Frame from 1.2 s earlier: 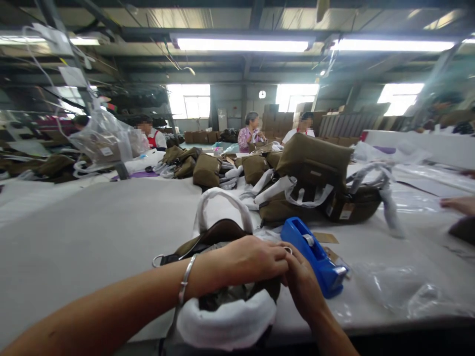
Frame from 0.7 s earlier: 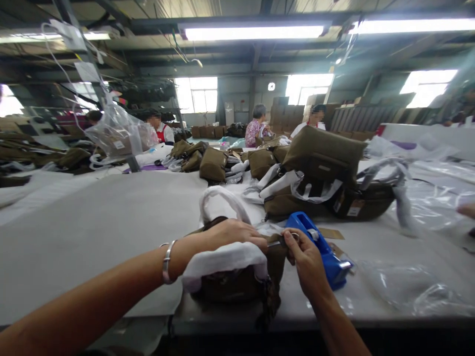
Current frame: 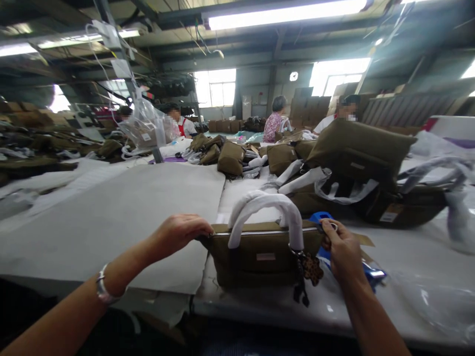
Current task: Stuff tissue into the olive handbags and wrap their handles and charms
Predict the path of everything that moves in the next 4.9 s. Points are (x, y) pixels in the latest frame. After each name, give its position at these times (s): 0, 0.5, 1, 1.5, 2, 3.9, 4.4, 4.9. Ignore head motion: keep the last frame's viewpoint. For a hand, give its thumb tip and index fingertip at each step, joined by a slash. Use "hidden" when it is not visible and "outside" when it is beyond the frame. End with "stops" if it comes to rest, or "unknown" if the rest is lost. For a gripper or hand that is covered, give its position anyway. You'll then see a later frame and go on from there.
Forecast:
olive handbag with white-wrapped handles and charm: (261, 257) (262, 257) (262, 257) (274, 264) (266, 265) hidden (211, 244) (273, 245)
white serrated paper strip: hidden hidden hidden hidden hidden hidden (272, 204) (326, 207)
left hand: (206, 229)/(213, 236) (211, 235)/(218, 234) (208, 234)/(209, 236) (244, 239)/(256, 227) (229, 223)/(240, 234) unknown
right hand: (324, 220)/(322, 222) (328, 228)/(323, 229) (326, 225)/(318, 224) (308, 243)/(305, 231) (317, 236)/(298, 247) (241, 222)/(241, 222) (274, 201)/(271, 202) (364, 220)/(360, 219)

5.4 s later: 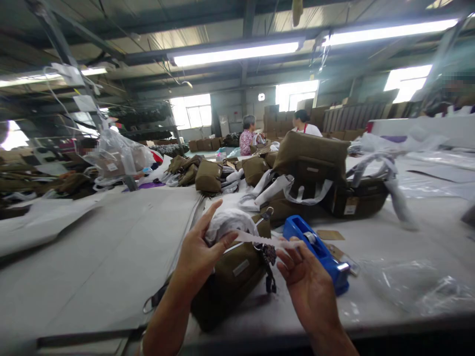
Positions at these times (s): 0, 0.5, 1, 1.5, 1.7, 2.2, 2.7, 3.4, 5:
olive handbag with white-wrapped handles and charm: (230, 275) (227, 278) (211, 296) (209, 303) (210, 299) (222, 296) (222, 293) (229, 281) (237, 234)
white serrated paper strip: (263, 240) (248, 252) (233, 247) (258, 244) (256, 247) (236, 224) (236, 227) (232, 225) hidden
left hand: (237, 230)/(220, 202) (238, 234)/(223, 206) (218, 227)/(230, 235) (220, 223)/(229, 229) (220, 220)/(225, 212) (223, 220)/(225, 211) (225, 229)/(230, 217) (216, 218)/(214, 199) unknown
right hand: (301, 241)/(292, 237) (250, 258)/(245, 260) (229, 244)/(232, 264) (250, 267)/(252, 249) (244, 265)/(243, 246) (234, 227)/(231, 236) (230, 229)/(227, 236) (264, 243)/(247, 239) (263, 274)/(266, 271)

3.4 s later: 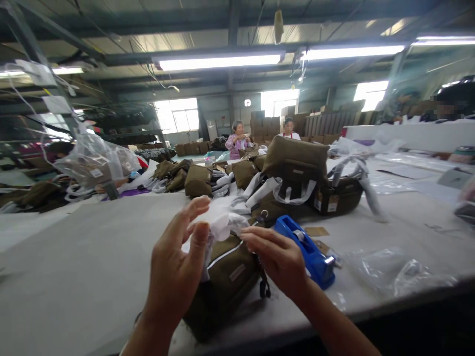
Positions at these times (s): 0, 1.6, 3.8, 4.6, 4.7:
olive handbag with white-wrapped handles and charm: (226, 282) (229, 237) hidden hidden (230, 258)
right hand: (258, 242)/(242, 239) (257, 275)/(260, 272) (328, 256)/(325, 249) (289, 287)/(286, 280) (287, 283)/(284, 282)

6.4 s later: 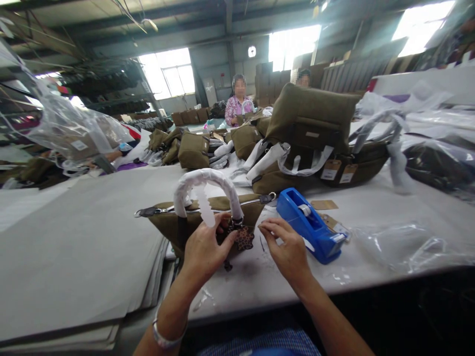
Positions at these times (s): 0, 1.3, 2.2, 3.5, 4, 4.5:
olive handbag with white-wrapped handles and charm: (202, 225) (201, 224) (202, 224) hidden hidden (212, 225)
thin black tag string: (261, 240) (251, 239) (246, 232) hidden hidden hidden
left hand: (235, 232)/(229, 217) (234, 233)/(228, 218) (230, 233)/(229, 227) unknown
right hand: (264, 228)/(259, 228) (255, 238)/(250, 237) (249, 231)/(245, 230) unknown

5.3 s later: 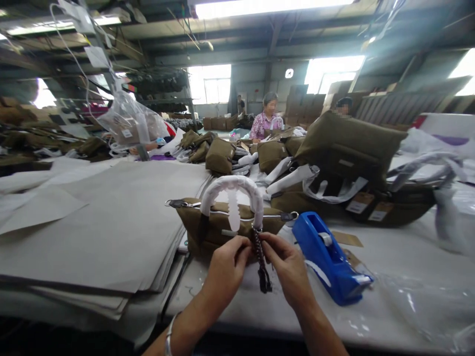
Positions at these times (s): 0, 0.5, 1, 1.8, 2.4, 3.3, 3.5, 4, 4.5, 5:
left hand: (251, 245)/(254, 249) (256, 242)/(252, 237) (253, 238)/(248, 232) (253, 240)/(248, 234) (252, 241)/(247, 234) (254, 240)/(248, 234) (254, 241)/(248, 234) (253, 243)/(252, 238) (249, 231)/(252, 227) (249, 233)/(253, 226)

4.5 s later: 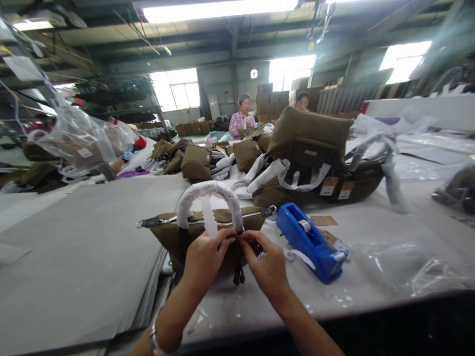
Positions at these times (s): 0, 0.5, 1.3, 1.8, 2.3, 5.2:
thin black tag string: (238, 236) (238, 236) (256, 254) (256, 251) (255, 250) hidden
left hand: (232, 238)/(235, 232) (231, 239)/(235, 231) (233, 237)/(232, 238) (239, 241)/(248, 241) (246, 240)/(249, 233) (189, 295)/(189, 309)
right hand: (244, 241)/(240, 240) (243, 240)/(240, 238) (265, 244)/(264, 237) (255, 242)/(255, 237) (255, 240)/(254, 233) (197, 213)/(196, 216)

